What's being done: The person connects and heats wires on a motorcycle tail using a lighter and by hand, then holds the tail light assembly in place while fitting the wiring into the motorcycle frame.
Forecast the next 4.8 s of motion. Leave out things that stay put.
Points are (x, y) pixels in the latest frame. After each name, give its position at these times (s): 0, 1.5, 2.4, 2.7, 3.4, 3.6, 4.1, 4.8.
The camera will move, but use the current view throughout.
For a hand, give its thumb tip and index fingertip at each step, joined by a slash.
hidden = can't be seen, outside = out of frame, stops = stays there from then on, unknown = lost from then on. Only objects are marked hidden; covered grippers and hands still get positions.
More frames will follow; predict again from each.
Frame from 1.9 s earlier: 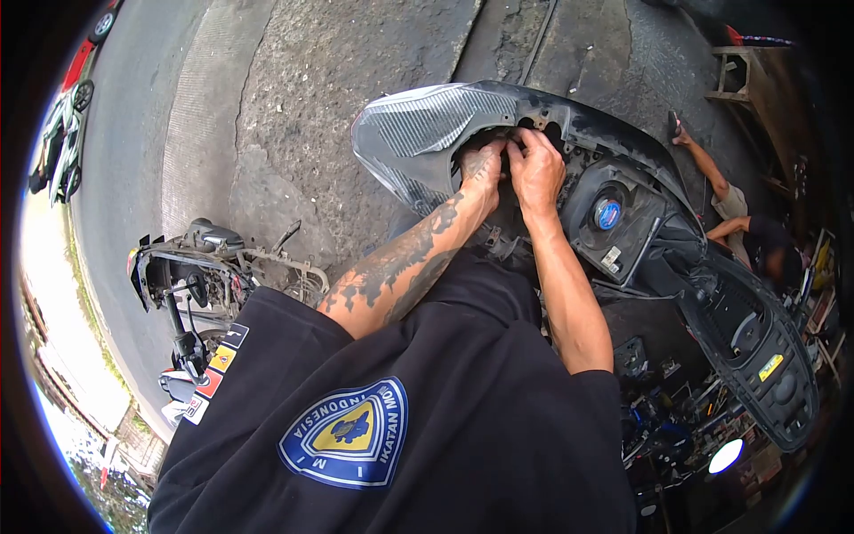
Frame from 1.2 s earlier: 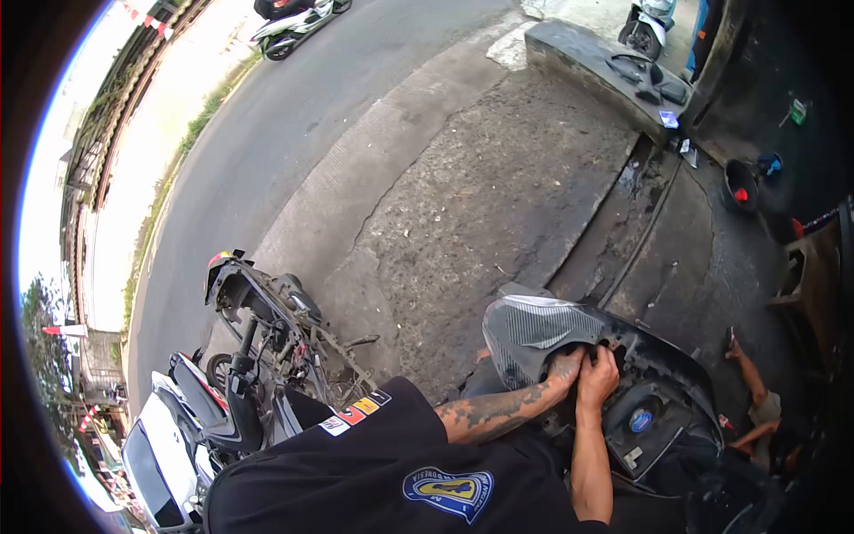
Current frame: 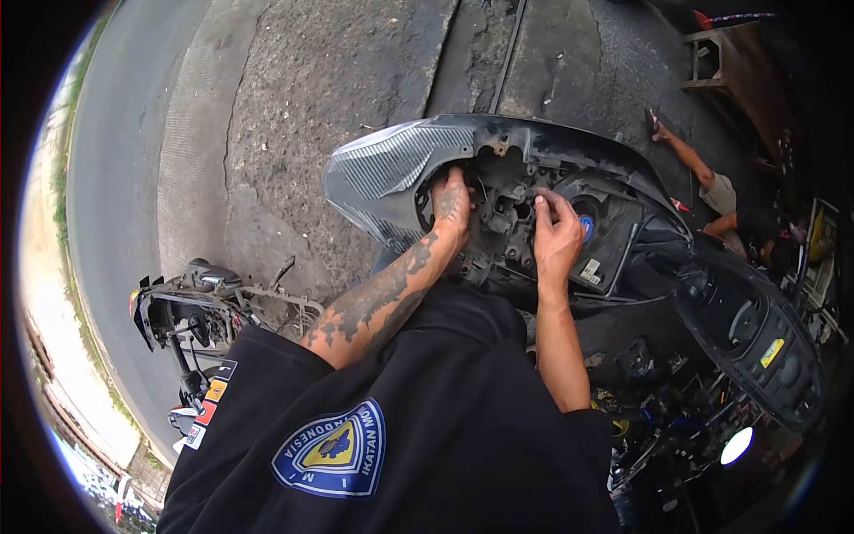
thin black wire: (536, 195) (487, 173) (486, 175) (489, 174) (486, 168) (481, 168) (475, 168) (473, 169)
right hand: (542, 198)/(544, 192) (491, 177)/(495, 169) (492, 178)/(496, 168) (495, 176)/(499, 170) (493, 170)/(498, 167) (488, 170)/(493, 166) (481, 170)/(487, 164) (480, 172)/(484, 164)

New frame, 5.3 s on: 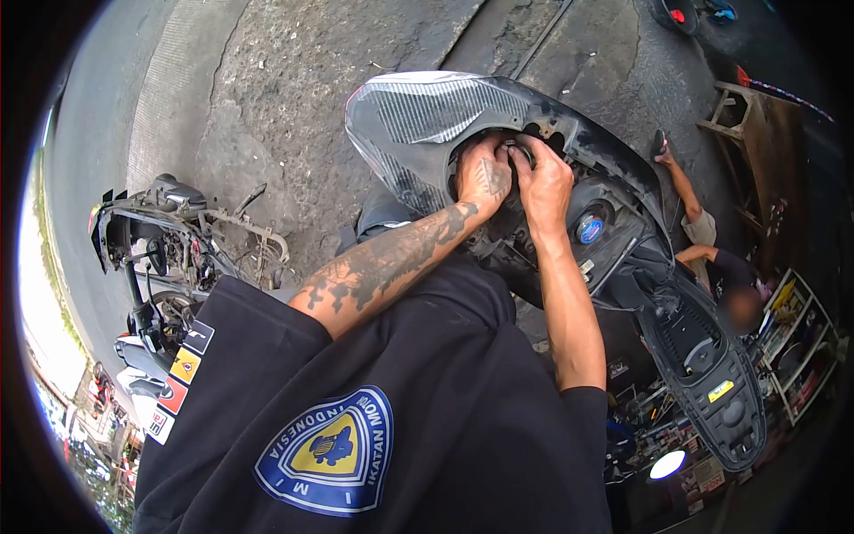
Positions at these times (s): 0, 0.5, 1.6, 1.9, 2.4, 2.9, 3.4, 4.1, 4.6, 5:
thin black wire: (508, 143) (512, 142) (543, 180) (545, 182) (533, 187) (527, 196) (531, 192) (525, 201) (529, 200) (516, 205)
left hand: (503, 143)/(503, 134) (506, 144)/(506, 135) (521, 202)/(540, 166) (531, 190)/(539, 181) (527, 187)/(523, 187) (520, 192)/(520, 192) (522, 204)/(527, 188) (517, 203)/(516, 200) (516, 214)/(530, 198) (512, 199)/(510, 210)
right hand: (519, 149)/(526, 138) (521, 147)/(527, 143) (545, 179)/(539, 179) (545, 186)/(538, 188) (539, 195)/(542, 192) (536, 201)/(537, 198) (531, 200)/(530, 199) (531, 206)/(534, 201) (528, 207)/(530, 204) (528, 212)/(533, 208)

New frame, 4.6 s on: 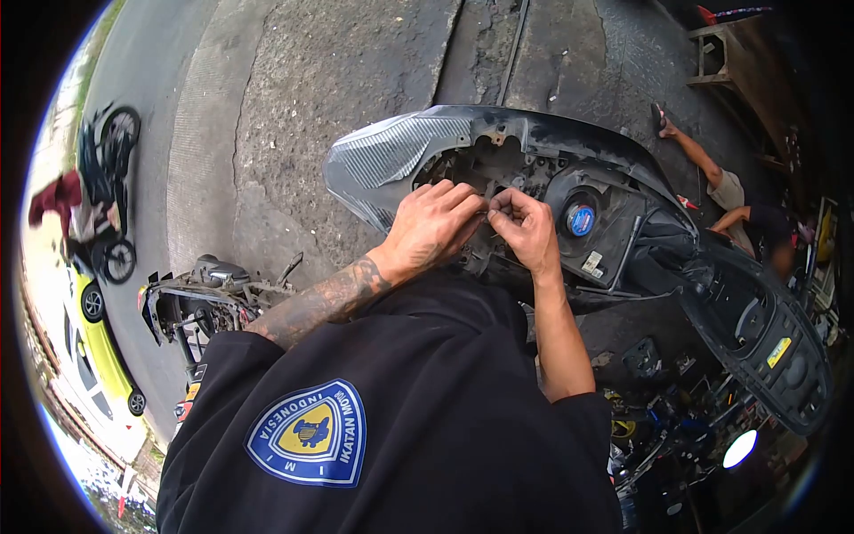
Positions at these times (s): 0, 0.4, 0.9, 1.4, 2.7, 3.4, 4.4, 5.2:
thin black wire: (487, 206) (476, 214) (487, 213) (505, 181) (476, 158) stops
left hand: (476, 222)/(482, 203) (470, 210)/(474, 220) (471, 226)/(478, 215) (473, 168)/(457, 164) (474, 171)/(462, 159) stops
right hand: (492, 213)/(494, 209) (488, 217)/(492, 212) (491, 219)/(494, 218) (508, 180)/(512, 181) (480, 158)/(486, 151) (480, 159)/(486, 153) (484, 160)/(487, 153) (476, 162)/(483, 154)

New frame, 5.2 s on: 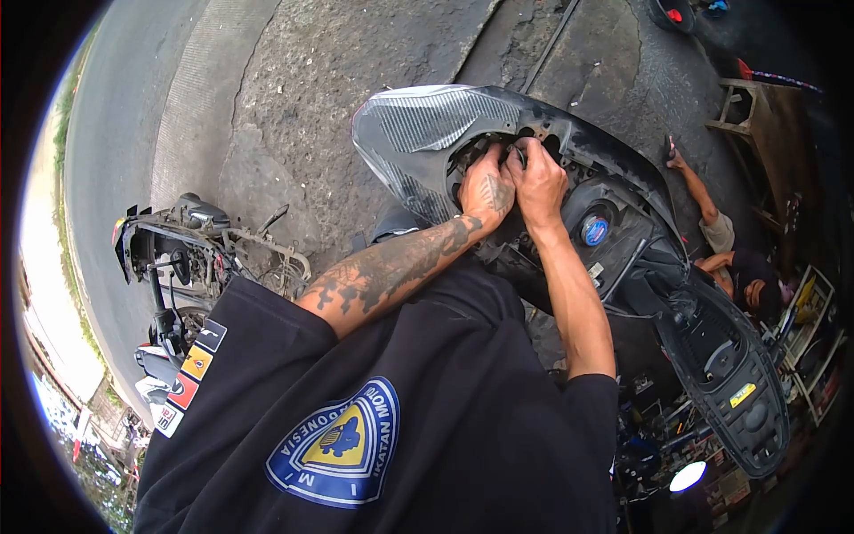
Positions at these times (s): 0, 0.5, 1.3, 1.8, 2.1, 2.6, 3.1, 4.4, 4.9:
thin black wire: (512, 148) (511, 149) (508, 148) (505, 142) (503, 146) (497, 163) (496, 161) (501, 160) (499, 153)
left hand: (507, 163)/(501, 147) (507, 159)/(499, 144) (504, 146)/(499, 147) (498, 141)/(494, 144) (496, 148)/(488, 156) (476, 165)/(480, 158) (478, 164)/(484, 157) (493, 157)/(491, 160) (505, 144)/(505, 137)
right hand: (514, 151)/(523, 145) (519, 153)/(525, 147) (518, 153)/(521, 147) (513, 144)/(520, 142) (511, 155)/(517, 144) (505, 170)/(516, 149) (502, 169)/(520, 151) (505, 162)/(520, 149) (506, 160)/(520, 147)

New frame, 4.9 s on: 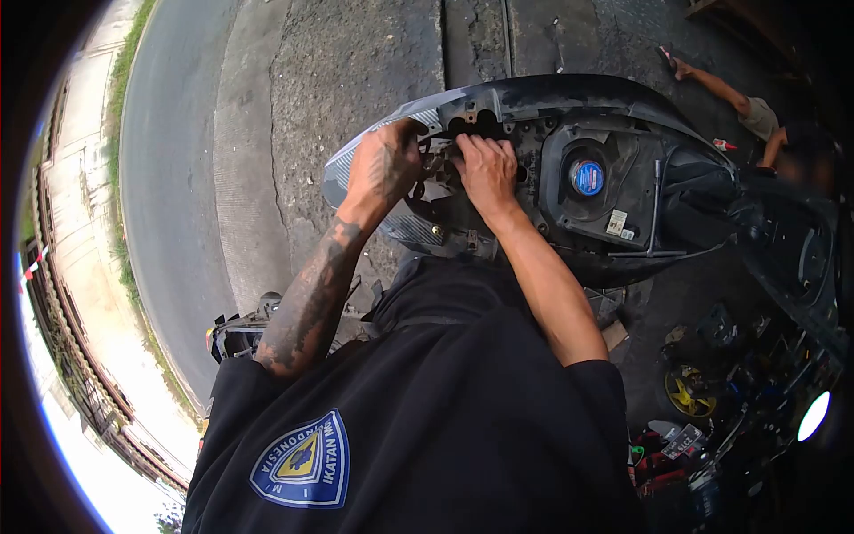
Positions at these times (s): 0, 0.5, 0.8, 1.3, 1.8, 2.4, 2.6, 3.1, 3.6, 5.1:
left hand: (420, 147)/(424, 141) (449, 179)/(443, 172) (448, 173)/(445, 174) (439, 173)/(437, 171) (434, 175)/(431, 169) (441, 167)/(431, 166) (436, 173)/(432, 164) (437, 172)/(430, 168) (438, 172)/(429, 168) (439, 171)/(442, 146)

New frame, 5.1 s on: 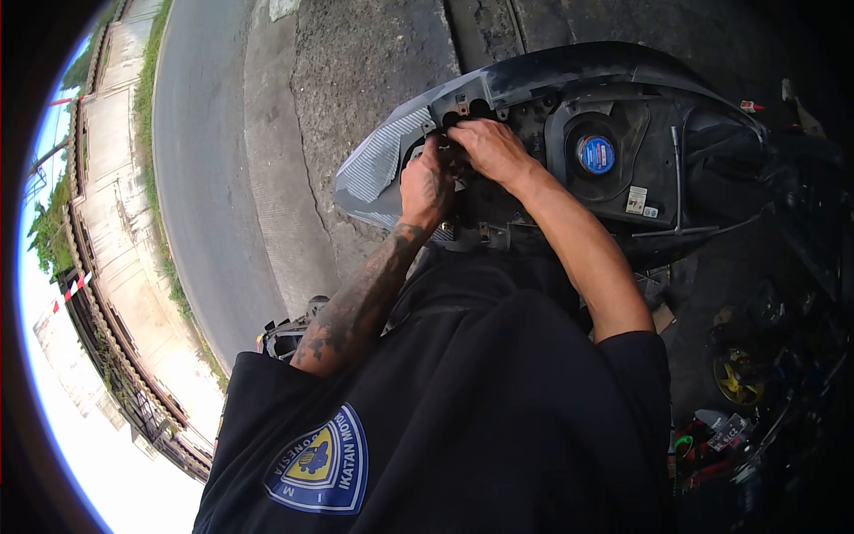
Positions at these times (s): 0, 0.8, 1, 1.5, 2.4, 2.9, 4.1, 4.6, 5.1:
left hand: (442, 167)/(440, 142) (444, 161)/(441, 150) (444, 164)/(445, 149) (440, 163)/(446, 153) (444, 160)/(446, 149) (441, 163)/(444, 153) (438, 168)/(435, 161) (437, 170)/(432, 162) (450, 161)/(442, 160)
right hand: (468, 146)/(452, 133) (468, 138)/(454, 135) (470, 138)/(458, 135) (466, 141)/(461, 136) (466, 144)/(464, 146) (466, 144)/(465, 146) (465, 144)/(462, 145) (466, 145)/(462, 144) (468, 137)/(460, 136)

